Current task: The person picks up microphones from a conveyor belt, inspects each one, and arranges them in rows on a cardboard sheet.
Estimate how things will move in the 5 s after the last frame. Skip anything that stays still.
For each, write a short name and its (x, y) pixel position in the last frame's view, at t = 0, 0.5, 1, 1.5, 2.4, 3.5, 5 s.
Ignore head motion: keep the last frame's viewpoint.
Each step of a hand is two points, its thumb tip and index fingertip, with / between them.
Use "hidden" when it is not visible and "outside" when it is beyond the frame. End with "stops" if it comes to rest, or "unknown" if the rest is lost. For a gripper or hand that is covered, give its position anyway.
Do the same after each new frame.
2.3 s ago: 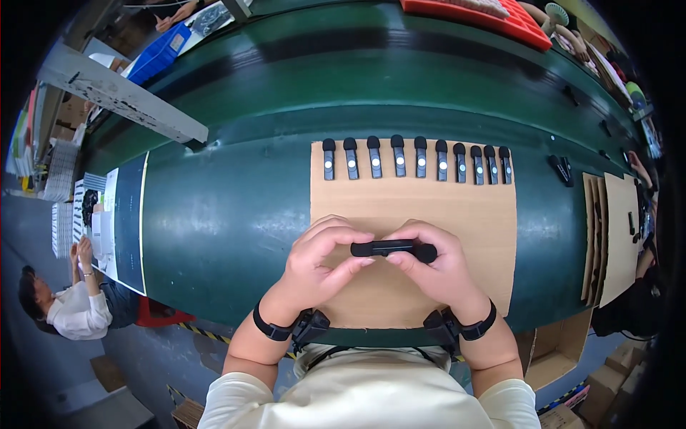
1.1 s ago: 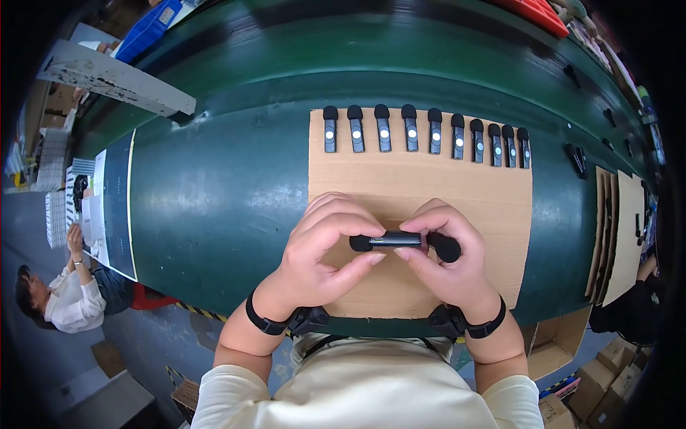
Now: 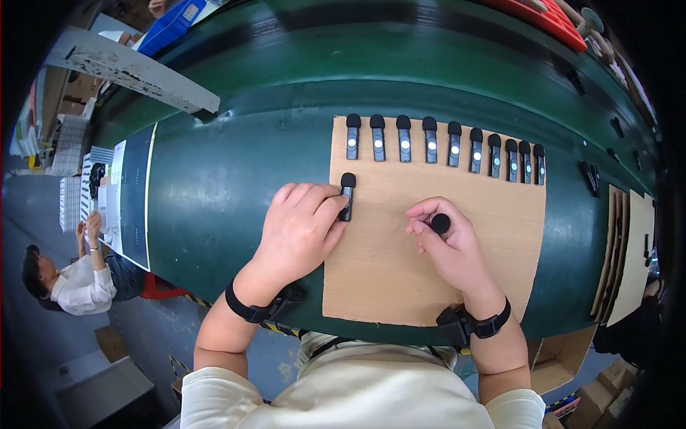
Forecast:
black clip-on microphone: (346, 197) (348, 184) stops
black clip-on microphone: (439, 224) (436, 230) (410, 240) (407, 243) (402, 251) (385, 200) (375, 189)
black clip-on microphone: (613, 156) (613, 156) (613, 156) (613, 156) (613, 156) (613, 156) (544, 110)
left hand: (339, 222)/(344, 203) (361, 230)/(362, 197) (397, 258)/(404, 226) (395, 256)/(398, 229) (398, 261)/(399, 238) (356, 222)/(339, 161) unknown
right hand: (415, 226)/(409, 214) (412, 235)/(407, 215) (416, 256)/(411, 222) (413, 255)/(416, 233) (406, 261)/(415, 239) (399, 221)/(396, 207) (546, 120)/(544, 112)

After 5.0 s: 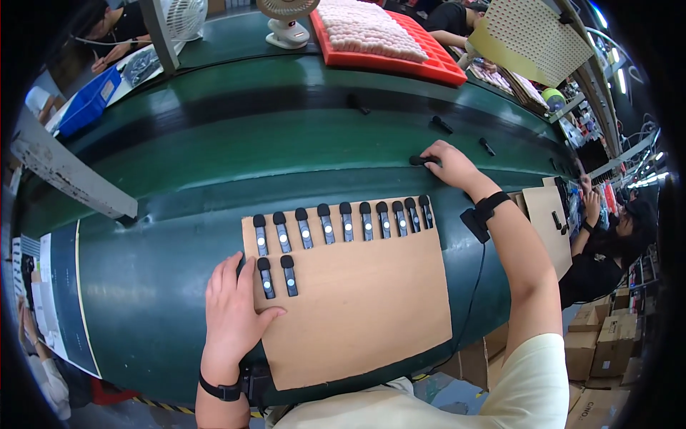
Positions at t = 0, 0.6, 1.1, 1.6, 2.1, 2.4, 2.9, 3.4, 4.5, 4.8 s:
black clip-on microphone: (424, 160) (429, 131) (459, 204) (463, 225) stops
black clip-on microphone: (442, 124) (432, 122) (472, 203) (472, 215) (470, 216) stops
black clip-on microphone: (358, 105) (358, 105) (358, 105) (358, 105) (358, 105) (287, 104) (331, 275) (347, 321) (324, 326) (323, 324)
right hand: (429, 165)/(427, 158) (433, 137)/(434, 133) (465, 211)/(466, 203) (470, 219)/(470, 203) (319, 136)/(316, 124) (303, 121)/(301, 119) (305, 257)/(299, 240) (322, 325)/(315, 307) (334, 328)/(334, 310) (335, 330)/(334, 307)

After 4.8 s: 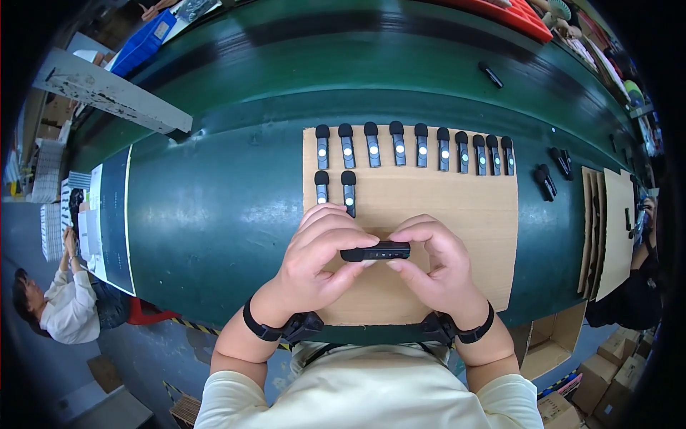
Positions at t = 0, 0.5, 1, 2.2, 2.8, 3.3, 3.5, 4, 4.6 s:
black clip-on microphone: (375, 252) (383, 243) (383, 203) (375, 193) stops
black clip-on microphone: (490, 75) (490, 75) (490, 75) (415, 75) (383, 249) (386, 256) (384, 258) (383, 260) (396, 236)
left hand: (368, 262)/(370, 242) (373, 253)/(365, 243) (374, 264)/(354, 258) (368, 256)/(358, 248) (373, 259)/(372, 234) (379, 270)/(376, 243) (378, 271)/(377, 244) (377, 270)/(376, 251) (378, 256)/(373, 242)
right hand: (389, 266)/(393, 238) (395, 247)/(395, 232) (392, 228)/(387, 214) (436, 85)/(435, 77) (395, 264)/(393, 237) (399, 264)/(402, 240) (397, 267)/(400, 244) (397, 270)/(401, 247) (409, 248)/(409, 230)

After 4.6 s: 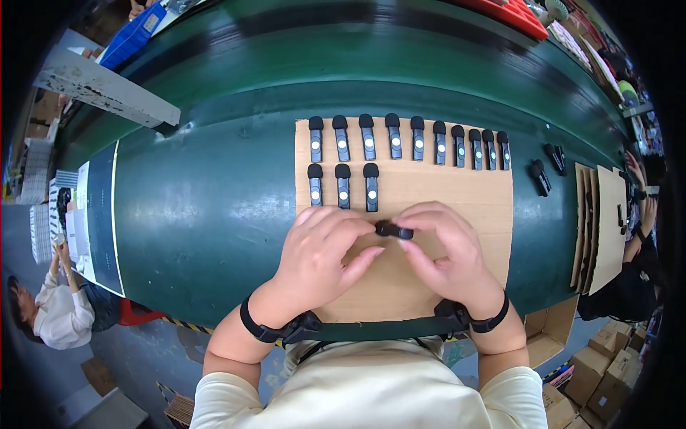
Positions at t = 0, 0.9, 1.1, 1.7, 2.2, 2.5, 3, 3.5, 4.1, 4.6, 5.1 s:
black clip-on microphone: (539, 180) (539, 180) (530, 185) (496, 202) (377, 251) (377, 240) (370, 240) (368, 240) (368, 244) stops
black clip-on microphone: (543, 175) (543, 175) (535, 179) (501, 195) (390, 243) (434, 215) (438, 236) (435, 238) (436, 244) stops
black clip-on microphone: (394, 231) (396, 183) stops
left hand: (374, 251)/(368, 237) (370, 261)/(365, 247) (369, 259)/(363, 248) (373, 265)/(364, 249) (375, 263)/(359, 251) (368, 253)/(368, 234) (355, 254)/(360, 230) (360, 251)/(365, 228) unknown
right hand: (405, 243)/(406, 225) (444, 207)/(444, 186) (510, 187)/(517, 169) (494, 219)/(505, 190) (395, 261)/(392, 226) (433, 227)/(432, 201) (430, 252)/(431, 226) (422, 252)/(428, 229) (421, 257)/(430, 236) (421, 256)/(430, 237) (427, 260)/(437, 233)

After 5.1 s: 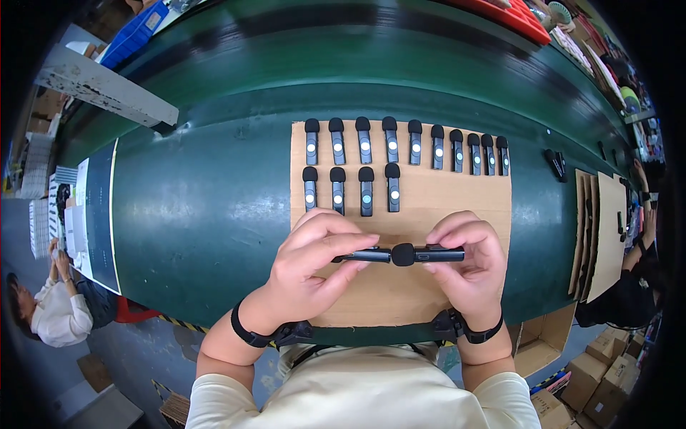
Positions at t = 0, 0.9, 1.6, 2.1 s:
black clip-on microphone: (360, 255) (376, 261) (383, 259) (386, 260)
black clip-on microphone: (428, 254) (394, 267) (419, 202) (416, 188)
left hand: (360, 265)/(369, 240) (374, 272)/(382, 251) (379, 269)/(383, 253) (380, 270)/(384, 255)
right hand: (422, 266)/(432, 240) (397, 271)/(399, 251) (432, 227)/(429, 214) (428, 221)/(423, 204)

